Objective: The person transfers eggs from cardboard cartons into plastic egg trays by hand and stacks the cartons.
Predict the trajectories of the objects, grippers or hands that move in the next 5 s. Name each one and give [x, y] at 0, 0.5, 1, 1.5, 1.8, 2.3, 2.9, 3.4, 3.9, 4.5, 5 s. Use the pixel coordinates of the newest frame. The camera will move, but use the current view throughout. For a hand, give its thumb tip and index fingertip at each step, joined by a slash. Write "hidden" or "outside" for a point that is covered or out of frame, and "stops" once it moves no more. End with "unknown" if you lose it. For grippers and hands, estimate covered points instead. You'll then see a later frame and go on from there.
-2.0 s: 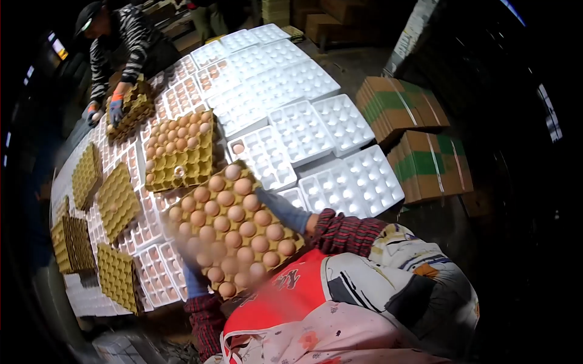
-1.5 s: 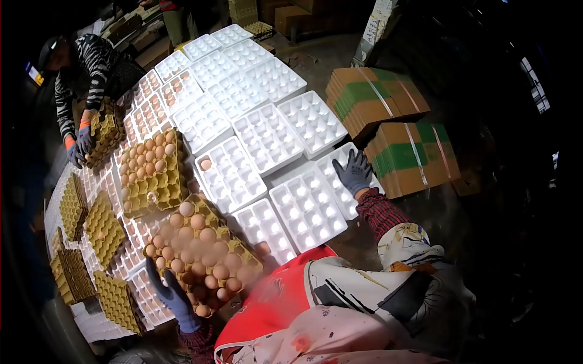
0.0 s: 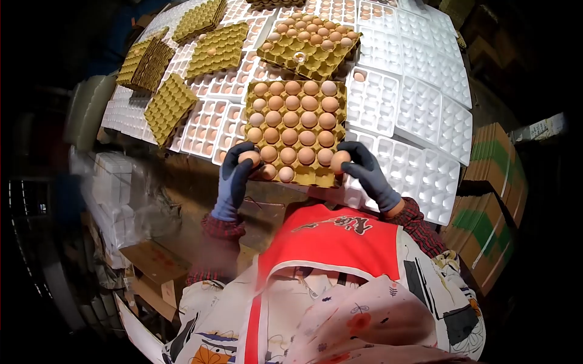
pale egg: [286, 174] [278, 163] [279, 86] [281, 39] [226, 40] [230, 46] stops
left hand: [264, 162]/[263, 153] [272, 164]/[276, 149] [286, 54]/[295, 49] [279, 44]/[277, 38] [230, 39]/[224, 40] [255, 52]/[260, 44] [318, 121]/[320, 104] [318, 124]/[326, 111] [424, 198]/[432, 187] [449, 216]/[461, 203] [391, 192]/[397, 174]
right hand: [338, 167]/[337, 155] [332, 162]/[333, 144] [303, 168]/[301, 149] [303, 161]/[301, 142] [306, 164]/[304, 146] [311, 160]/[311, 146] [420, 182]/[407, 172] [426, 219]/[438, 209] [449, 205]/[461, 197] [444, 212]/[451, 203] [437, 195]/[448, 185]

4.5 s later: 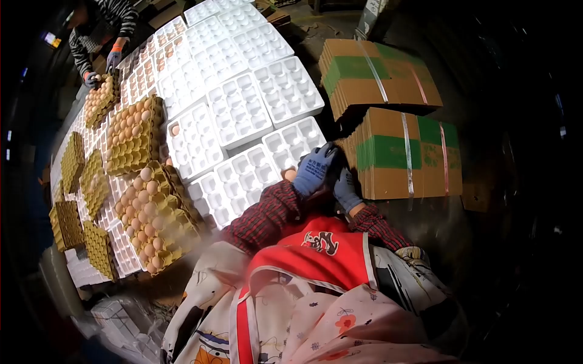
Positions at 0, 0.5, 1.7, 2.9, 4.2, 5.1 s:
left hand: [331, 176]/[335, 153] [222, 223]/[213, 207] [126, 278]/[125, 265] [279, 162]/[283, 147] [141, 235]/[136, 224] [138, 234]/[130, 221]
right hand: [330, 171]/[334, 156] [295, 173]/[298, 154] [139, 233]/[134, 220] [296, 134]/[300, 113] [136, 173]/[136, 167] [153, 188]/[159, 175]

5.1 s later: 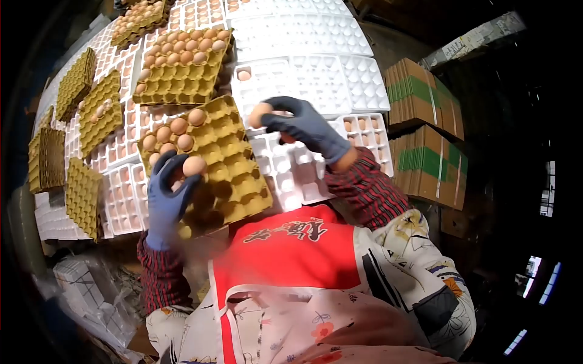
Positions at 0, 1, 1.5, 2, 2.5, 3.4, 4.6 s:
left hand: [199, 182]/[189, 160] [340, 171]/[337, 151] [178, 210]/[167, 191] [152, 191]/[142, 177] [152, 173]/[144, 154] [307, 210]/[302, 193] [311, 175]/[310, 158]
right hand: [262, 124]/[263, 112] [354, 156]/[354, 141] [226, 191]/[211, 170] [172, 178]/[168, 163] [164, 154]/[162, 139] [311, 183]/[310, 167] [310, 130]/[309, 115]

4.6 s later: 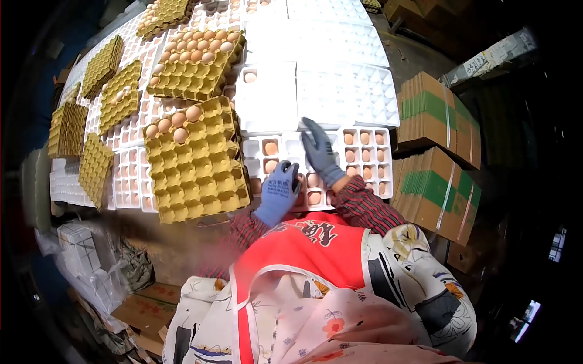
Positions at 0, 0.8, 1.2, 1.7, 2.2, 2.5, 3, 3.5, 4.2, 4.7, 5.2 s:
yellow cardboard egg carton: [196, 159] [196, 159] [196, 159] [196, 159] [196, 159] [196, 159] [196, 159] [189, 159] [452, 126] [452, 149] [452, 149]
left hand: [296, 183]/[296, 166] [183, 144]/[180, 129] [154, 133]/[153, 122] [121, 142]/[112, 128] [142, 121]/[164, 105] [308, 162]/[308, 147] [303, 151]/[302, 140] [234, 148]/[218, 127] [219, 197]/[214, 180] [224, 205]/[221, 189] [221, 184]/[218, 165]
right hand: [300, 137]/[302, 122] [208, 123]/[203, 103] [174, 114]/[175, 98] [151, 131]/[151, 119] [223, 136]/[231, 117] [319, 149]/[328, 135] [347, 161]/[351, 149] [288, 169]/[288, 151] [449, 168]/[457, 166] [239, 209]/[237, 187] [235, 180]/[230, 164]

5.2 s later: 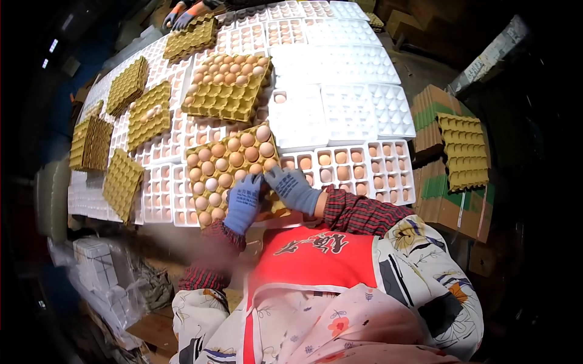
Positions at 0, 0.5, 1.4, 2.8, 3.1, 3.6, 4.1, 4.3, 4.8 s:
left hand: [263, 194]/[261, 177] [257, 179]/[257, 163] [291, 121]/[290, 116] [243, 158]/[233, 153] [211, 147]/[212, 134] [269, 135]/[262, 120] [341, 127]/[345, 116] [359, 111]/[357, 101] [232, 166]/[229, 156]
right hand: [276, 191]/[271, 176] [274, 166]/[271, 156] [311, 121]/[311, 109] [260, 115]/[256, 108] [247, 138]/[247, 131] [354, 132]/[362, 124] [361, 114]/[367, 103] [361, 124]/[363, 110] [309, 144]/[310, 126]

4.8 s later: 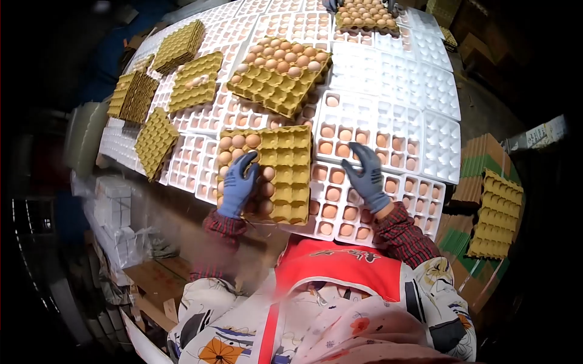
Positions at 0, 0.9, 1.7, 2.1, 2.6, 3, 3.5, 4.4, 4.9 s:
left hand: [260, 165]/[260, 153] [216, 163]/[226, 157] [240, 159]/[246, 147] [250, 162]/[252, 150] [414, 172]/[416, 156] [441, 156]/[445, 150] [452, 170]/[455, 154] [220, 204]/[219, 192] [219, 196]/[216, 177]
right hand: [345, 164]/[352, 145] [261, 190]/[263, 176] [266, 215]/[270, 199] [348, 176]/[356, 158] [433, 170]/[444, 160] [449, 173]/[459, 165] [452, 176]/[456, 169] [269, 215]/[267, 196] [245, 195]/[243, 184]

